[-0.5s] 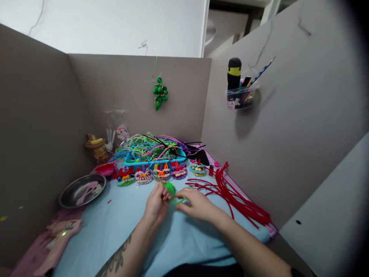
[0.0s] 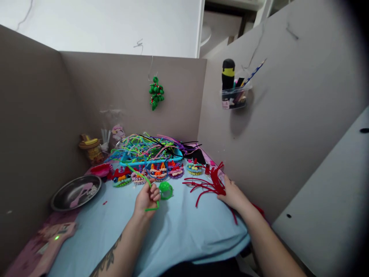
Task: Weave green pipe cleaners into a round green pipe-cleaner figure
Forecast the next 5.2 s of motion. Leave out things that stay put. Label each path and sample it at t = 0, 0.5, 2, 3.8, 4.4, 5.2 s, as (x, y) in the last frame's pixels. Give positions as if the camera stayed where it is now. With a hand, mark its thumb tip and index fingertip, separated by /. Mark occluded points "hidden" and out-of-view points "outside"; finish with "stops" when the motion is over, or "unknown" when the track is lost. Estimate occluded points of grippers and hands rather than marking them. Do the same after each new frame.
green pipe cleaner: (148, 182) (147, 182) (171, 182) hidden (173, 176) (167, 180)
bundle of red pipe cleaners: (221, 187) (219, 182) (184, 186) (222, 173) (191, 188) (183, 189)
left hand: (151, 181)/(153, 181) (150, 181)/(152, 181) (173, 183)/(172, 182) unknown
right hand: (219, 196)/(224, 176) (224, 189)/(220, 180) (186, 184)/(177, 177) (217, 163)/(213, 168) (186, 179)/(184, 185) (184, 179)/(182, 186)

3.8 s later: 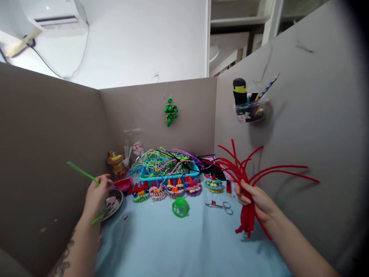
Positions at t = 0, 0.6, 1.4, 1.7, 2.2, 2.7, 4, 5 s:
green pipe cleaner: hidden (191, 193) (186, 198) (180, 198) (180, 199) (180, 198) (181, 199) (189, 201)
bundle of red pipe cleaners: (246, 194) (212, 209) (204, 209) (207, 209) (208, 210) (208, 210) (204, 205) (201, 210)
right hand: (239, 181)/(235, 187) (205, 198)/(203, 205) (203, 198)/(202, 205) (204, 198)/(203, 205) (206, 197)/(206, 206) (205, 197)/(206, 201) (200, 198)/(197, 191) (194, 221)/(188, 204)

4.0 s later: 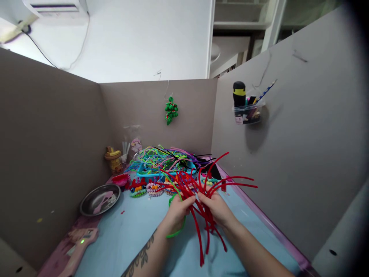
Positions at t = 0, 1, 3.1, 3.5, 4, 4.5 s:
green pipe cleaner: (178, 194) (186, 196) (146, 178) hidden hidden hidden
bundle of red pipe cleaners: (200, 200) (197, 204) (234, 188) stops
bundle of orange and yellow pipe cleaners: hidden hidden (174, 166) (169, 166) (178, 165) (167, 154)
left hand: (196, 197)/(196, 195) (199, 201)/(198, 197) (157, 163)/(158, 163) (152, 163)/(150, 166) (167, 171)/(168, 166) (156, 161)/(156, 160)
right hand: (197, 193)/(194, 186) (191, 214)/(185, 199) (227, 186)/(229, 192) (228, 188)/(230, 195) stops

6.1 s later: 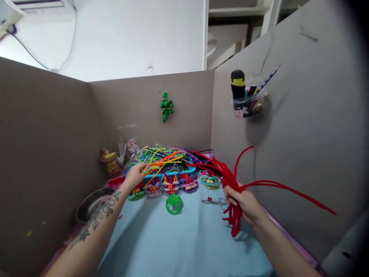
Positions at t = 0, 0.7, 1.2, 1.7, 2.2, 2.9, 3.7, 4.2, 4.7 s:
green pipe cleaner: hidden (138, 167) (169, 201) (131, 187) (91, 200) (108, 197) (112, 198) stops
bundle of red pipe cleaners: (233, 189) (194, 191) (171, 192) (158, 189) (155, 151) (158, 158) (173, 134) (172, 127) (167, 136)
bundle of orange and yellow pipe cleaners: (163, 162) (163, 162) (163, 162) (163, 162) (163, 162) (163, 162) (159, 129) (167, 121) (158, 135)
tangle of multicolored pipe cleaners: (161, 157) (161, 157) (161, 157) (161, 157) (161, 157) (161, 157) (158, 153) (160, 144) (154, 153)
left hand: (149, 167)/(150, 167) (158, 167)/(162, 171) (176, 191)/(172, 198) (144, 180)/(141, 191) (110, 184)/(110, 183) (125, 186)/(122, 193) (130, 188)/(127, 192) stops

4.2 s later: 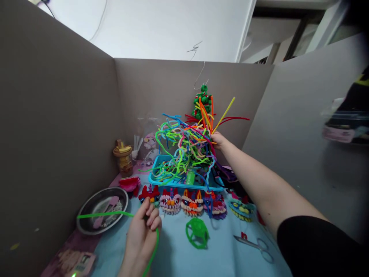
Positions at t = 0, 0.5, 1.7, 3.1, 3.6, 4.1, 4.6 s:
round green pipe-cleaner figure: (197, 233) (197, 233) (197, 233) (197, 233) (205, 230) (208, 232) (204, 230)
green pipe cleaner: (127, 214) (126, 215) (226, 231) (319, 272) (217, 239) (217, 254) (218, 245)
bundle of red pipe cleaners: (206, 129) (195, 138) (197, 168) stops
bundle of orange and yellow pipe cleaners: (208, 122) (186, 136) (181, 176) stops
tangle of multicolored pipe cleaners: (184, 146) (175, 155) (183, 169) stops
left hand: (149, 201)/(146, 210) (147, 201)/(144, 210) (223, 255)/(221, 269) (188, 235)/(187, 228) (202, 238)/(199, 231) (203, 234)/(204, 234) (186, 224)/(180, 208)
right hand: (202, 137)/(203, 131) (195, 149)/(194, 136) (241, 220)/(239, 223) (302, 220)/(290, 219) (216, 240)/(212, 240) (220, 244)/(216, 247) (219, 241)/(215, 240)

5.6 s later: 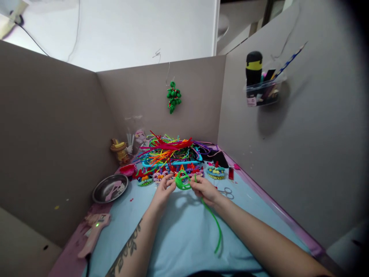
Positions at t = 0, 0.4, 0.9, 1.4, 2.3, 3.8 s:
round green pipe-cleaner figure: (183, 181) (182, 184) (182, 186) (162, 178) (182, 196) hidden
green pipe cleaner: (213, 216) (213, 216) (211, 215) (201, 197) (208, 202) (208, 202)
bundle of red pipe cleaners: (171, 146) (171, 146) (171, 146) (171, 147) (181, 131) (178, 184)
left hand: (176, 183)/(174, 175) (183, 191)/(178, 174) (184, 194)/(180, 177) (160, 178)/(156, 173) (175, 191)/(175, 188) (182, 180)/(184, 178)
right hand: (190, 183)/(193, 185) (188, 184)/(191, 186) (189, 185)/(191, 186) (187, 150)/(183, 147) (193, 132)/(194, 133) (176, 175)/(180, 178)

